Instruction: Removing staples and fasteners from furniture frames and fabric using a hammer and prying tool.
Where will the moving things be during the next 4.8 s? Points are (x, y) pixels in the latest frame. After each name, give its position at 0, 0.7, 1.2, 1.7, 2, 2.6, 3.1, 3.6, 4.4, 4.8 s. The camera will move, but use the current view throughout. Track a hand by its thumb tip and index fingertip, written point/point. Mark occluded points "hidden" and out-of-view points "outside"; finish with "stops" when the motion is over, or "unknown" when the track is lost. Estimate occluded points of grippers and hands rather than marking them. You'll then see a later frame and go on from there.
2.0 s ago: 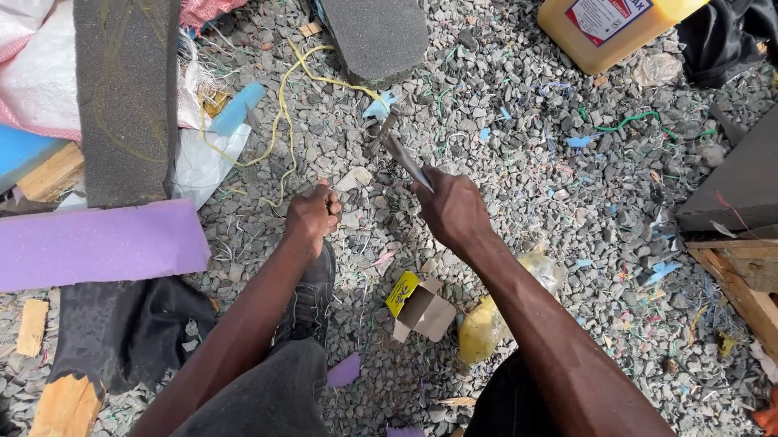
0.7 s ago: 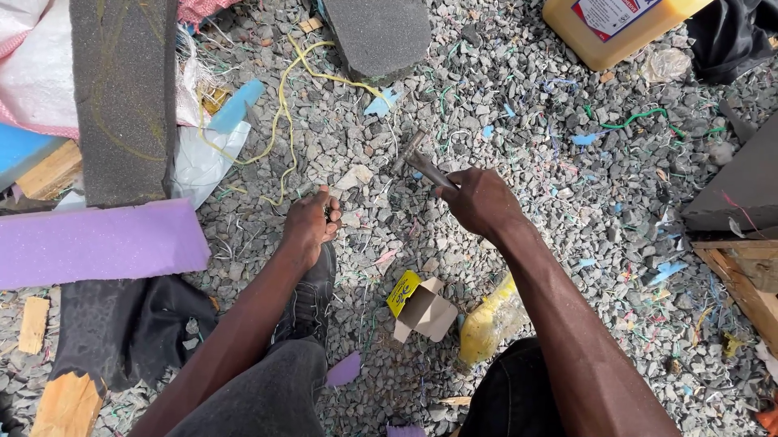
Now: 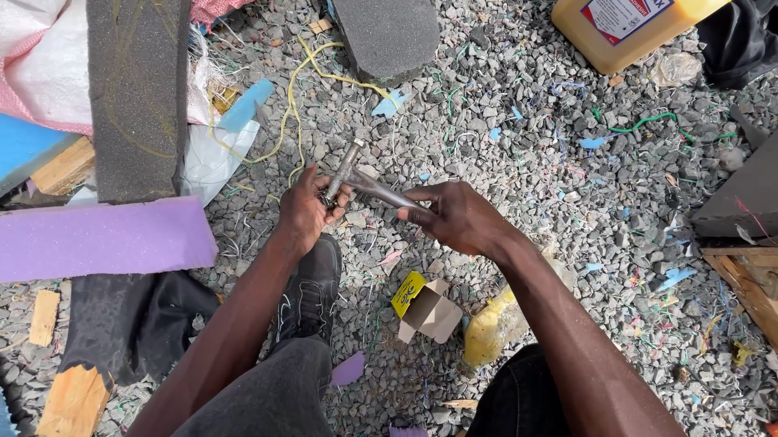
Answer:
metal tack hammer: (379, 192) (347, 189) (426, 150) (416, 144) (403, 151) (396, 165) (408, 169) (435, 167) (433, 163) (407, 170)
left hand: (311, 161)/(345, 187) (317, 179)/(304, 203) (323, 171)/(339, 190) (321, 166)/(316, 201) (311, 166)/(310, 201) (315, 173)/(323, 203) (328, 175)/(334, 207) (329, 181)/(336, 210) (335, 180)/(340, 210) (312, 173)/(341, 195)
right hand: (403, 213)/(401, 199) (380, 224)/(379, 207) (437, 180)/(438, 178) (428, 176)/(426, 169) (420, 176)/(419, 179) (407, 189)/(407, 192) (420, 188)/(420, 190) (447, 190)/(449, 198) (443, 191)/(442, 200) (426, 197)/(426, 188)

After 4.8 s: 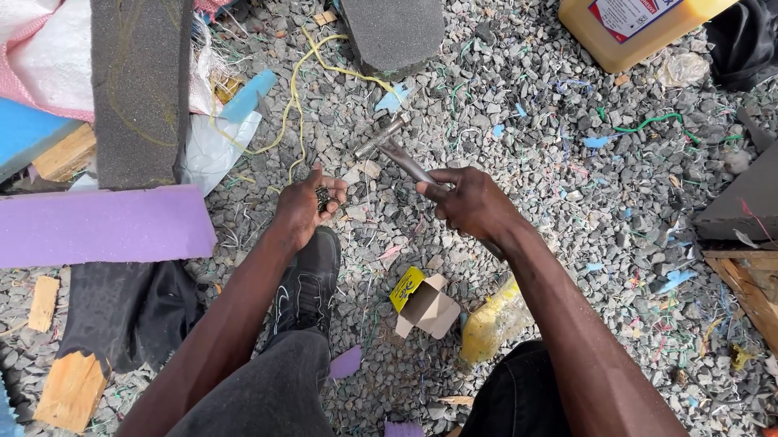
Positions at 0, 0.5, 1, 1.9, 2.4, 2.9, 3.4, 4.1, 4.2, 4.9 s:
metal tack hammer: (407, 164) (352, 186) (380, 170) (423, 169) (419, 173) (394, 179) (361, 185) (422, 166) (418, 165) (412, 159)
left hand: (313, 165)/(341, 188) (312, 175)/(321, 197) (303, 173)/(308, 197) (329, 168)/(345, 190) (328, 170)/(343, 193) (318, 161)/(349, 187) (324, 173)/(321, 195) (334, 174)/(352, 178) (336, 174)/(355, 178) (327, 181)/(346, 185)
right hand: (426, 191)/(426, 183) (380, 214)/(380, 196) (399, 200)/(400, 189) (433, 194)/(435, 201) (431, 198)/(432, 207) (413, 205)/(410, 190) (387, 211)/(389, 196) (437, 193)/(440, 186) (428, 195)/(435, 183) (420, 185)/(428, 174)

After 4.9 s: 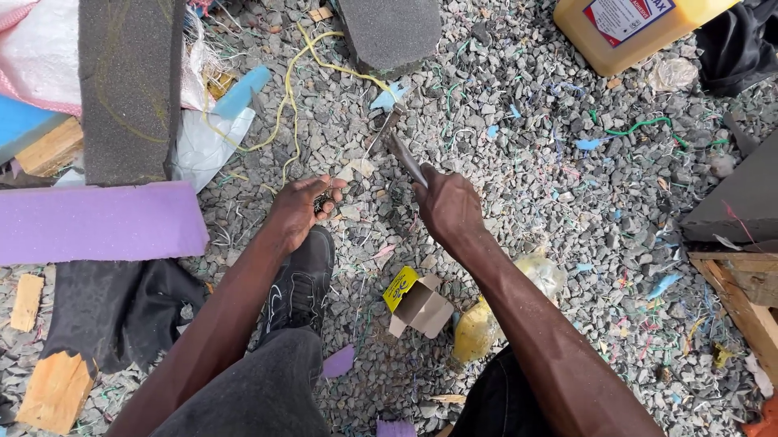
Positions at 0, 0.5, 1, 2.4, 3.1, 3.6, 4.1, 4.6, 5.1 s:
metal tack hammer: (407, 159) (414, 164) (409, 174) (420, 174) (417, 171) (377, 188) (448, 157) (444, 163) (439, 167)
left hand: (322, 180)/(340, 185) (329, 180)/(347, 185) (318, 161)/(347, 178) (331, 157)/(326, 190) (322, 163)/(341, 189) (323, 172)/(324, 197) (316, 170)/(331, 184) (322, 170)/(335, 186) (325, 168)/(340, 186)
right hand: (415, 186)/(423, 175) (423, 192)/(424, 184) (430, 205)/(427, 187) (431, 205)/(434, 206) (433, 197)/(434, 185) (397, 215)/(395, 197) (461, 185)/(461, 177) (453, 189)/(454, 183) (450, 192)/(449, 184)

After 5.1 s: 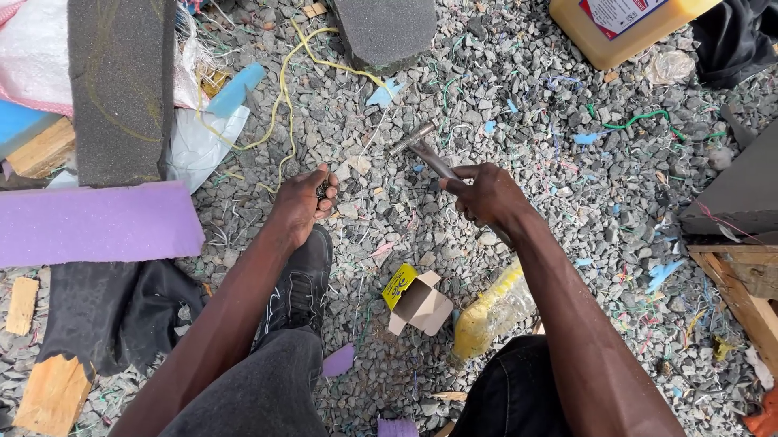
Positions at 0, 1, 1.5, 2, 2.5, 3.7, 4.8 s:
metal tack hammer: (435, 163) (351, 183) (398, 150) (397, 167) (373, 175) (376, 187) (371, 188)
handful of small dark tacks: (322, 189) (317, 189) (315, 189) (309, 189) (312, 187) (300, 185) (316, 194)
left hand: (320, 165)/(335, 183) (309, 173)/(308, 192) (312, 167)/(329, 181) (301, 161)/(320, 180) (308, 159)/(329, 184) (297, 159)/(313, 180) (309, 155)/(330, 187)
right hand: (446, 187)/(445, 179) (374, 211)/(377, 193) (408, 177)/(412, 170) (415, 191)/(418, 184) (390, 199)/(388, 182) (394, 216)/(397, 212) (389, 214)/(384, 197)

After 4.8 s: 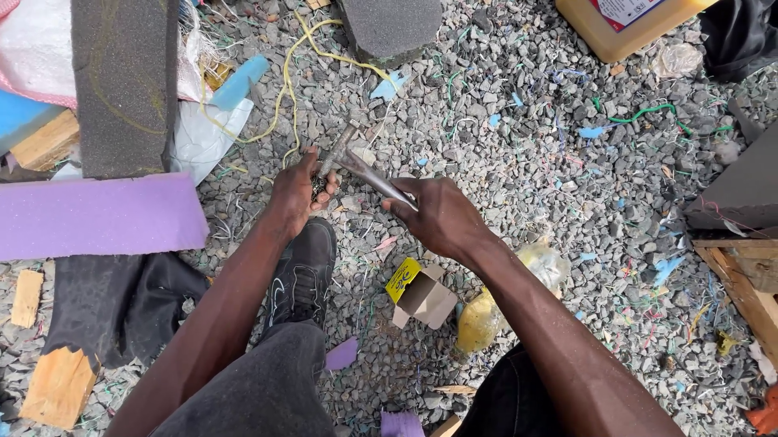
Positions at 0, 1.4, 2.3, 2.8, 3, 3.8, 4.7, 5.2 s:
metal tack hammer: (374, 180) (402, 161) (419, 138) (392, 150) (395, 147) (403, 162) (405, 159) (397, 161)
left hand: (311, 147)/(333, 179) (323, 159)/(323, 177) (324, 163)/(325, 184) (326, 158)/(325, 182) (321, 163)/(324, 185) stops
right hand: (392, 205)/(387, 189) (420, 194)/(425, 181) (424, 165)/(435, 152) (409, 180)/(414, 166) (403, 177)/(413, 165) (424, 187)/(424, 176) (422, 189)/(424, 178) (411, 186)/(414, 183)

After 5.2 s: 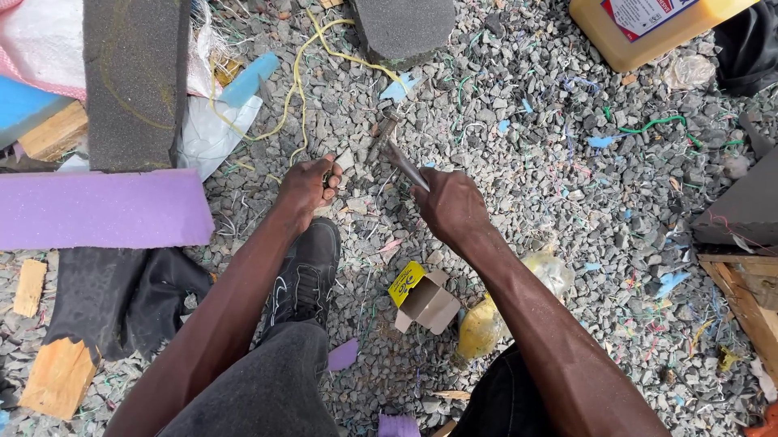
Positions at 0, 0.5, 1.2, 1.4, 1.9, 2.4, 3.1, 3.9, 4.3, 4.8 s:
metal tack hammer: (406, 165) (408, 160) (370, 171) (373, 173) (398, 165) (402, 155) (463, 169) (447, 166) (439, 153) (386, 162)
left hand: (324, 161)/(340, 172) (318, 162)/(342, 166) (315, 151)/(328, 177) (317, 159)/(329, 178) (322, 152)/(342, 163) (327, 145)/(343, 163) (333, 147)/(338, 176) (323, 148)/(328, 182) (325, 146)/(338, 177) (327, 133)/(339, 168)
right hand: (419, 191)/(422, 187) (424, 189)/(424, 175) (390, 205)/(393, 188) (388, 206)/(393, 191) (409, 192)/(410, 176) (418, 188)/(418, 169) (474, 191)/(480, 183) (457, 192)/(458, 182) (460, 184)/(460, 170) (410, 197)/(407, 176)

